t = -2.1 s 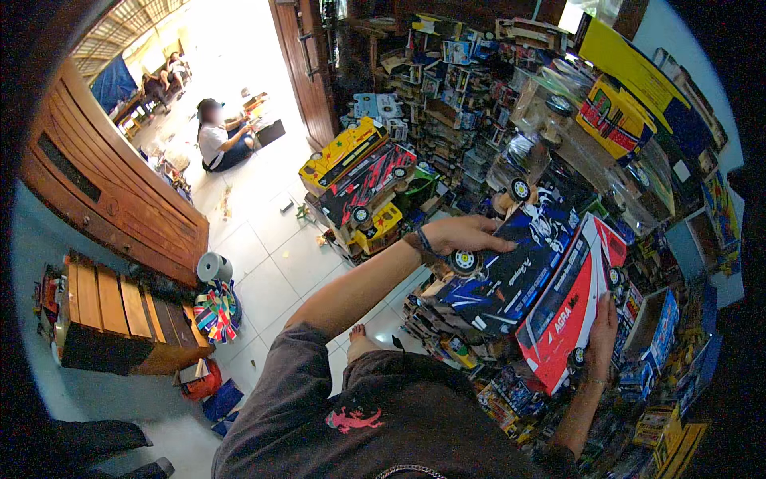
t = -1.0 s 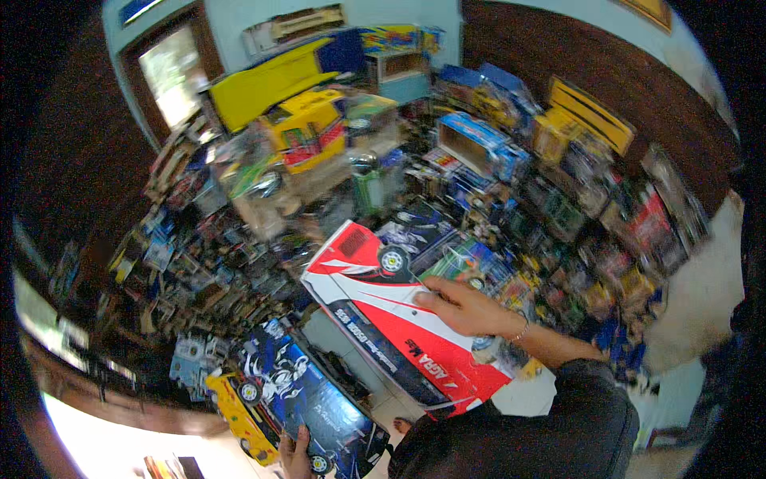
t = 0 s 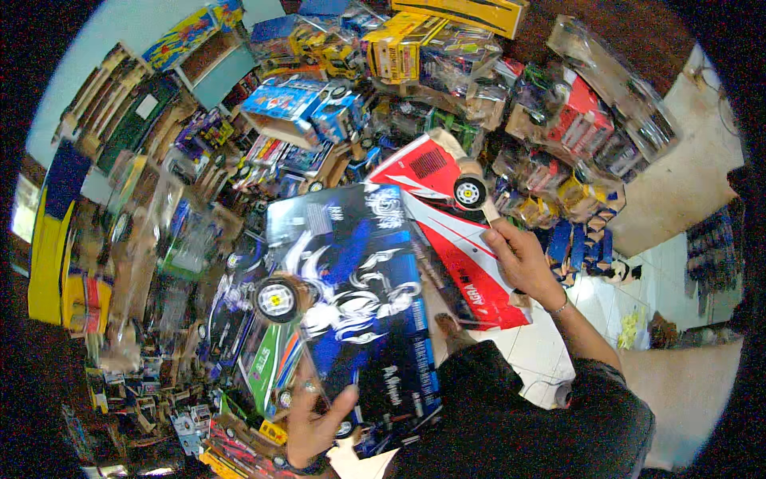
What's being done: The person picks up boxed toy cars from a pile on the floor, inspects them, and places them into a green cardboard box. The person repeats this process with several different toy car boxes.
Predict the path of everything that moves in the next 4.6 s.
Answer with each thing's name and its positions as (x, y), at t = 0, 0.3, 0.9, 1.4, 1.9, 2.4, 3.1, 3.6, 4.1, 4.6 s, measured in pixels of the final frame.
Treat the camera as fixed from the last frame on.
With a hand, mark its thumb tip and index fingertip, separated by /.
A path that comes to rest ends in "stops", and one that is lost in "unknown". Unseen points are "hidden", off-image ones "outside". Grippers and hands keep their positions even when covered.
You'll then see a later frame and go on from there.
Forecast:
red and white toy bus: (452, 234) (463, 191) (426, 222) (428, 229) (441, 226) stops
blue and black toy bus with white artwork: (357, 311) (430, 255) (402, 260) (403, 260) (418, 259) stops
green ALS toy bus with orange stripes: (266, 365) (266, 365) (266, 365) (266, 365) (266, 365) (266, 365) (266, 365) (266, 365) (266, 365) (308, 319)
left hand: (353, 393)/(341, 369) (435, 303)/(431, 291) (413, 280)/(409, 278) (414, 276)/(409, 274) (417, 299)/(400, 297) (442, 380)/(438, 376) outside (477, 462)/(475, 461) outside (257, 402)/(272, 380)
right hand: (490, 234)/(495, 242) (483, 194)/(487, 196) (440, 207)/(442, 213) (444, 221)/(436, 212) (452, 209)/(457, 210) (498, 318)/(501, 315) (474, 375)/(482, 375) (428, 402)/(432, 396) (417, 262)/(412, 267) (347, 211)/(354, 210)

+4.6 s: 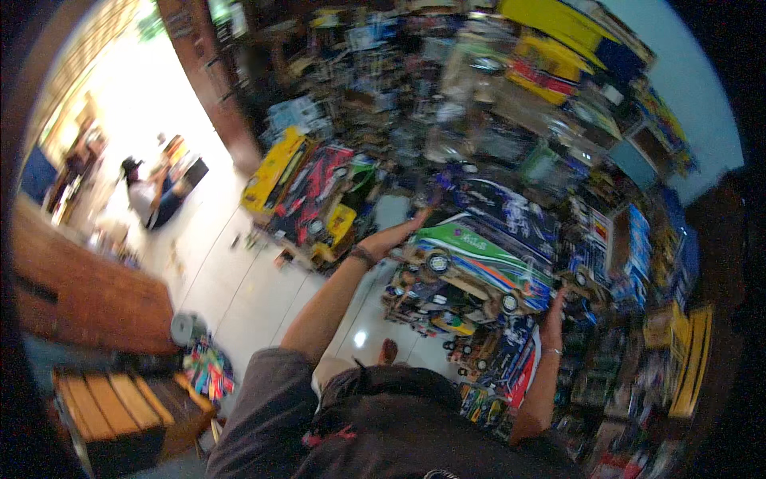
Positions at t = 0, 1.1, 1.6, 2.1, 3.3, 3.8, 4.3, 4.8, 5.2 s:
green ALS toy bus with orange stripes: (485, 263) (324, 298) (274, 334) (275, 297) (269, 298) stops
blue lettered visor strip: (236, 241) (236, 241) (236, 241) (236, 241) (236, 241) (236, 241) (237, 240) (218, 242) (202, 252)
blue lettered visor strip: hidden (258, 223) (258, 223) (258, 223) (258, 223) (258, 223) (260, 223) (237, 230) (213, 254)
left hand: (421, 217)/(420, 227) (266, 284)/(290, 283) (247, 329)/(262, 328) (266, 322)/(265, 328) (296, 331)/(303, 337) (234, 290)/(235, 295) (238, 254)/(240, 248) (224, 254)/(223, 256) (212, 267)/(215, 269)
right hand: (563, 289)/(554, 292) (401, 281)/(418, 290) (309, 336)/(334, 331) (291, 307)/(296, 311) (289, 302)/(292, 291) (272, 261)/(278, 258) (263, 233)/(265, 230) (240, 233)/(242, 234) (217, 258)/(223, 261)

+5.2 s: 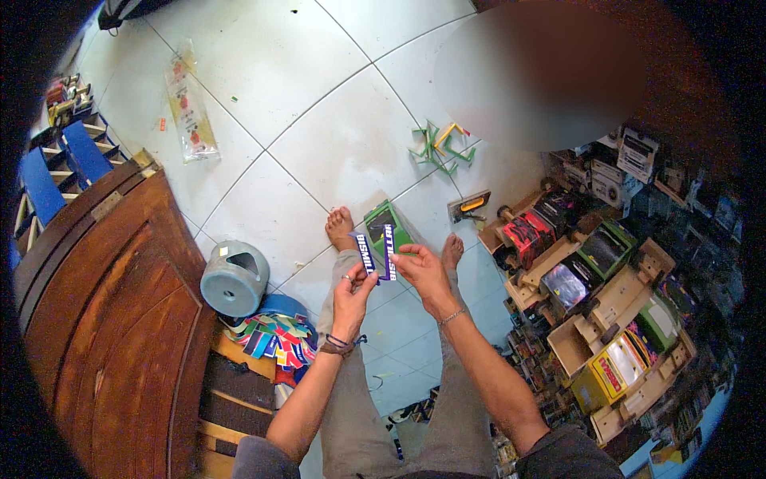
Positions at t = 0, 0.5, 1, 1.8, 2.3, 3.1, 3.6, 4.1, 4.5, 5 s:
blue lettered visor strip: (365, 255) (320, 288) (377, 299) (379, 366) (268, 360) hidden hidden hidden hidden hidden
blue lettered visor strip: (390, 251) (365, 283) (402, 289) (409, 291) (405, 297) (388, 301) (381, 295) (349, 286) (346, 289) (376, 242)
left hand: (376, 275)/(370, 262) (351, 297)/(351, 280) (374, 300)/(373, 283) (354, 289)/(360, 274) (310, 257)/(330, 248) (395, 323)/(402, 314) (368, 312)/(375, 288) (329, 305)/(339, 280) (338, 298)/(343, 274) (407, 237)/(404, 233)
right hand: (395, 256)/(399, 251) (371, 294)/(368, 285) (411, 301)/(406, 290) (424, 311)/(419, 299) (414, 318)/(410, 304) (411, 330)/(403, 317) (426, 339)/(407, 327) (385, 379)/(367, 366) (373, 371)/(375, 349) (411, 352)/(428, 331)

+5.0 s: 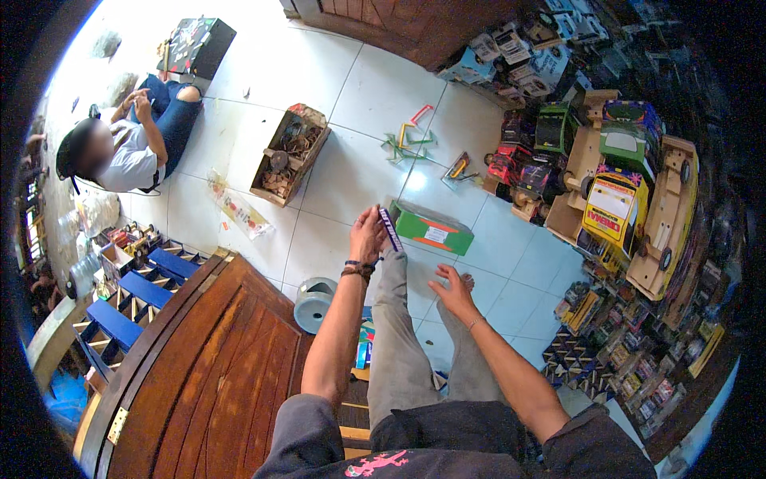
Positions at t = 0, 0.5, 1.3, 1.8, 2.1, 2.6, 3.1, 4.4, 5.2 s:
black and purple toy bus: hidden hidden (703, 265) (703, 265) (703, 265) (704, 265) (705, 259) (724, 320) (645, 351)
blue lettered visor strip: (390, 229) (372, 199) stops
left hand: (374, 206)/(377, 207) (367, 268)/(355, 261) (505, 290)/(503, 286) (596, 328)/(595, 312) (679, 312)/(676, 305) (708, 281)/(702, 263) (710, 266)/(703, 255) unknown
right hand: (429, 283)/(439, 266) (469, 328)/(471, 322) (569, 345)/(563, 342) (609, 324)/(602, 317) (585, 328)/(586, 323) (594, 334)/(591, 329) (608, 324)/(604, 323) (699, 327)/(693, 313) (620, 353)/(618, 330)

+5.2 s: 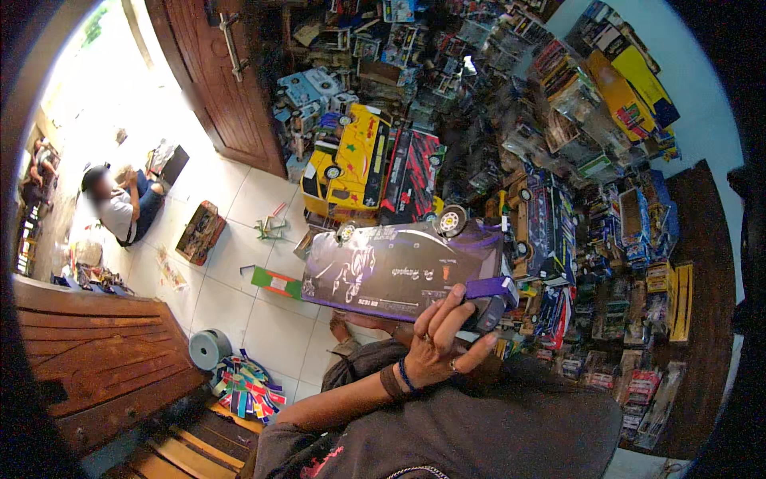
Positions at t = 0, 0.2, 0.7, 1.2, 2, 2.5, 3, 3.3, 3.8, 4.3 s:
black and purple toy bus: (405, 271) (383, 268) (277, 284) (288, 337) (282, 331) stops
left hand: (479, 335)/(496, 339) (461, 319)/(441, 303) (309, 291)/(264, 271) (289, 322)/(265, 323) (299, 346)/(281, 342) (338, 389)/(337, 391) (363, 380)/(356, 373) (373, 347)/(373, 339) (394, 303)/(389, 303) (477, 242)/(467, 252)
right hand: (444, 326)/(447, 312) (405, 340)/(405, 320) (334, 380)/(315, 361) (364, 367)/(377, 370) (418, 388)/(431, 389) (372, 374)/(382, 378) (415, 347)/(416, 347) (453, 348)/(455, 344) (444, 347)/(445, 350) (454, 324)/(452, 330)

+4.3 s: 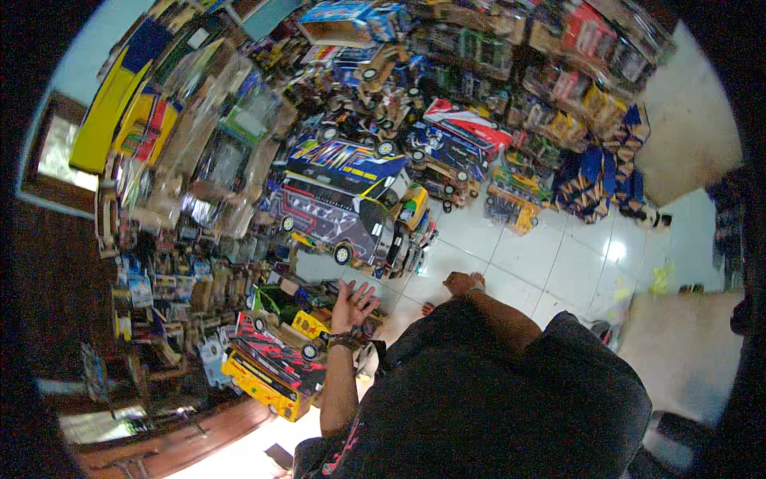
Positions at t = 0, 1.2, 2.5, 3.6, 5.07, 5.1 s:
gray toy bus with red lines: (335, 223) (331, 218) (338, 206) (315, 233) (430, 138) (430, 139)
blue and yellow toy bus: (347, 168) (347, 168) (358, 137) (403, 160) (472, 167) (471, 167)
left hand: (341, 284)/(357, 283) (348, 267)/(364, 263) (333, 216)/(334, 223) (318, 263)/(318, 265) (416, 140)/(413, 144) (415, 140)/(413, 144)
right hand: (443, 285)/(451, 282) (493, 221)/(501, 221) (347, 120)/(363, 129) (410, 122)/(426, 132) (492, 156)/(485, 167) (490, 156)/(484, 167)

